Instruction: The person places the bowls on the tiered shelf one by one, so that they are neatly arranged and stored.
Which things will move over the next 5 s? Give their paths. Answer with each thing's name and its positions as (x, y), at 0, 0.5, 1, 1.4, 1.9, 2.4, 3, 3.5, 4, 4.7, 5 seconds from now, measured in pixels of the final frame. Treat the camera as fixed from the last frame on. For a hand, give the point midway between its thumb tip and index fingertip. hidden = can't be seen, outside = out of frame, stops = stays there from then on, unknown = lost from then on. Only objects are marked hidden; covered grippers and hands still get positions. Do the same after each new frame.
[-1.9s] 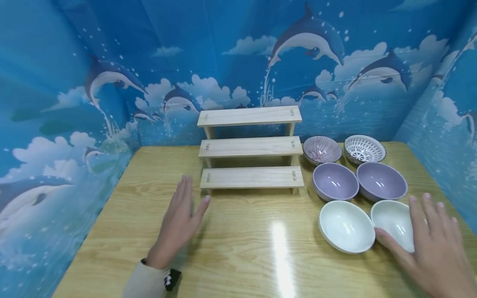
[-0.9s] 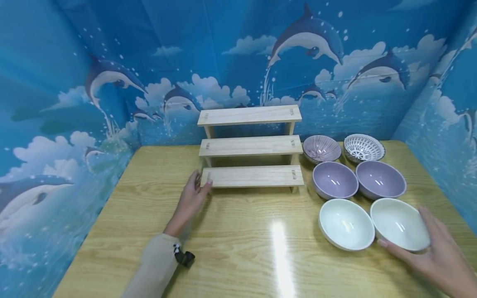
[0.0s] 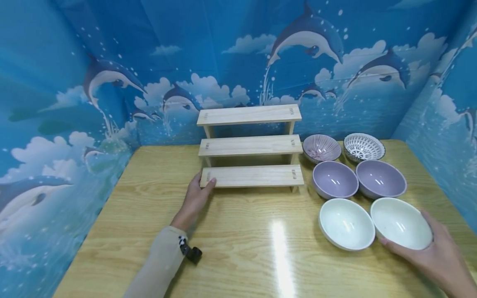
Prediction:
white bowl: (401, 224) (409, 224) (415, 220) (396, 205) (360, 184) (318, 166) (272, 141) (242, 122) (223, 110) (215, 102) (215, 103)
right hand: (406, 223) (413, 225) (418, 220) (399, 203) (363, 183) (322, 164) (276, 140) (246, 121) (227, 108) (218, 103) (217, 104)

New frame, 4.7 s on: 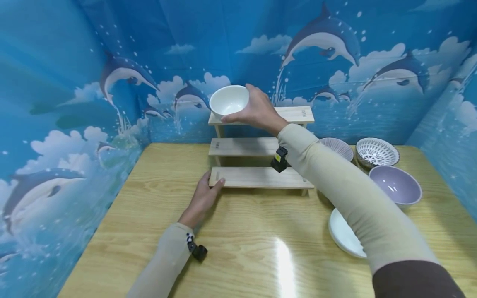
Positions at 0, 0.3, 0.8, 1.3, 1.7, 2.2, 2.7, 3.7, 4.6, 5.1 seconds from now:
white bowl: (347, 235) (347, 235) (347, 235) (347, 235) (347, 235) (347, 235) (347, 235) (347, 235) (347, 235) (363, 233)
right hand: (231, 103) (229, 103) (229, 101) (230, 99) (232, 99) (244, 99) (270, 111) (353, 171) (365, 213) (360, 227)

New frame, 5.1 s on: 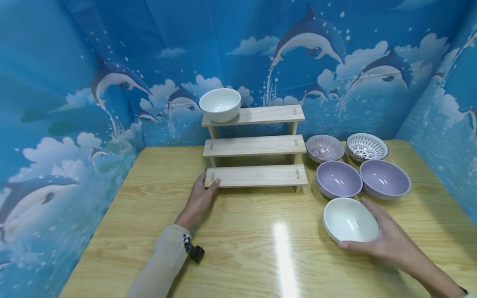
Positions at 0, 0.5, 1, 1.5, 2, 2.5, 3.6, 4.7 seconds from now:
white bowl: (351, 223) (350, 222) (347, 222) (340, 212) (328, 191) (317, 163) (292, 115) (276, 100)
right hand: (352, 220) (352, 221) (347, 220) (341, 213) (331, 190) (318, 161) (293, 113) (276, 99)

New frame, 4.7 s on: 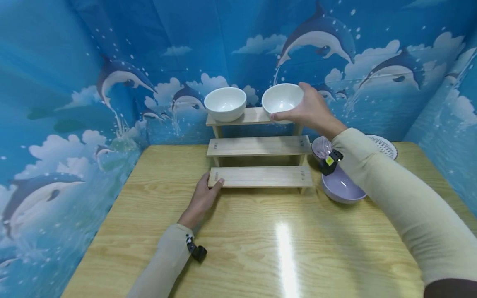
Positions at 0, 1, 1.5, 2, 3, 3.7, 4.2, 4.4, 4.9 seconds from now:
right hand: (283, 98) (282, 94) (284, 91) (299, 87) (373, 118) (401, 152) (405, 169) (404, 174) (393, 183)

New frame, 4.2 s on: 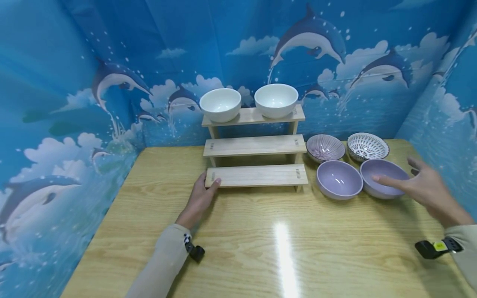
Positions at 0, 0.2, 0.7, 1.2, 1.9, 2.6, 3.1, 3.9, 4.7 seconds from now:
plain purple bowl: (384, 178) (384, 178) (384, 177) (384, 177) (389, 176) (397, 173) (381, 164) (327, 152) (287, 151)
right hand: (396, 165) (395, 170) (385, 179) (388, 178) (393, 178) (403, 173) (389, 162) (337, 151) (291, 149)

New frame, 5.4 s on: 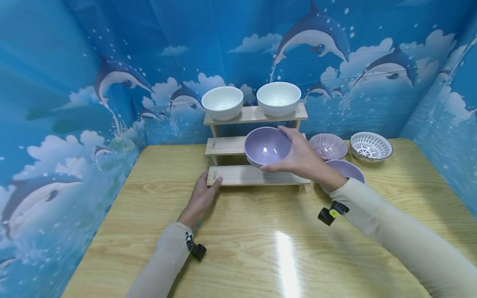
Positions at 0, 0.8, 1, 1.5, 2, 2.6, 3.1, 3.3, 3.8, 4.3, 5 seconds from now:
plain purple bowl: (268, 147) (245, 145) (242, 143) (233, 141) (229, 139) stops
right hand: (270, 146) (248, 144) (244, 142) (233, 140) (229, 138) (226, 136) (225, 136) (227, 135) (242, 133) (260, 140) (306, 156)

